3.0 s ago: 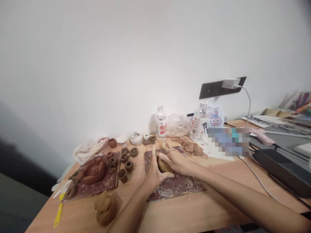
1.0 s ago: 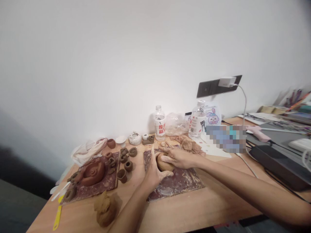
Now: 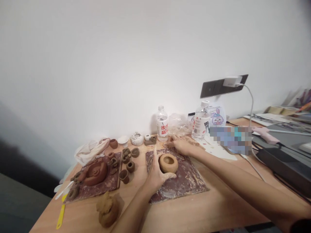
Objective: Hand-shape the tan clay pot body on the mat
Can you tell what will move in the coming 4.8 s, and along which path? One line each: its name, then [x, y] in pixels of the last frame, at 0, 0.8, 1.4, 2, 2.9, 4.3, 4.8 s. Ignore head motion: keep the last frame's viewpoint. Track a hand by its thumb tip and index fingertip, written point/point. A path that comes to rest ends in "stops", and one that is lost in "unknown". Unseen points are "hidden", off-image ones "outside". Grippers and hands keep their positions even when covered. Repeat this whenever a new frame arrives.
right hand: [170, 145]/[166, 146] [180, 151]/[167, 154] [171, 162]/[168, 163] unknown

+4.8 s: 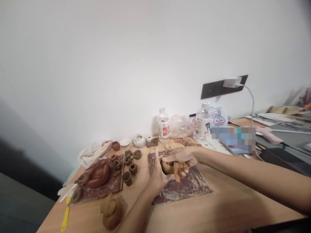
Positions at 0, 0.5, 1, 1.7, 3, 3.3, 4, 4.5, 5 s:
left hand: [181, 178]/[156, 146] [178, 175]/[156, 147] [180, 177]/[157, 147] [181, 177]/[156, 146] [179, 178]/[157, 147] [179, 179]/[158, 147] [179, 184]/[153, 149] [179, 202]/[153, 157] [165, 199]/[155, 161]
right hand: [162, 158]/[170, 168] [161, 162]/[173, 172] [162, 167]/[175, 174] [176, 180]/[180, 171] [180, 169]/[177, 169] [192, 180]/[174, 170] [177, 149]/[173, 143] [176, 153]/[175, 151] [180, 158]/[177, 156]

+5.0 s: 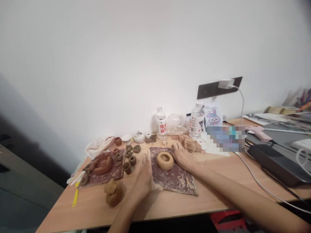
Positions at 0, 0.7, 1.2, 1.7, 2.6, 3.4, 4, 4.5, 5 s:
clay-smeared maroon work mat: [171, 170] [170, 174] [168, 175] [172, 177] stops
left hand: [159, 185]/[152, 153] [144, 171]/[147, 155] [147, 164]/[145, 150] [155, 160]/[159, 152] [180, 179]/[157, 142] [178, 180]/[159, 144] [179, 182]/[160, 144] [179, 180]/[158, 143] [178, 181]/[156, 143]
right hand: [175, 152]/[173, 150] [193, 165]/[184, 159] [197, 176]/[185, 165] [183, 157]/[172, 157] [173, 161]/[169, 166] [172, 151]/[168, 158] [168, 142]/[166, 144] [173, 144]/[164, 144] [168, 163]/[161, 160]

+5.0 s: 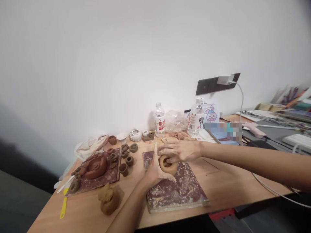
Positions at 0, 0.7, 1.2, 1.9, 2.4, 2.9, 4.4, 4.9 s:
right hand: [169, 163]/[160, 161] [170, 160]/[170, 162] [173, 162]/[172, 167] [178, 167]/[175, 171] [177, 170]/[174, 173] [176, 164]/[172, 169] [172, 162]/[172, 166] [173, 162]/[172, 168]

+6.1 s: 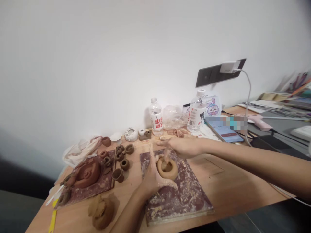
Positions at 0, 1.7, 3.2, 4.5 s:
right hand: [177, 155]/[166, 166] [173, 166]/[168, 170] [162, 180]/[174, 181] [190, 175]/[184, 176]

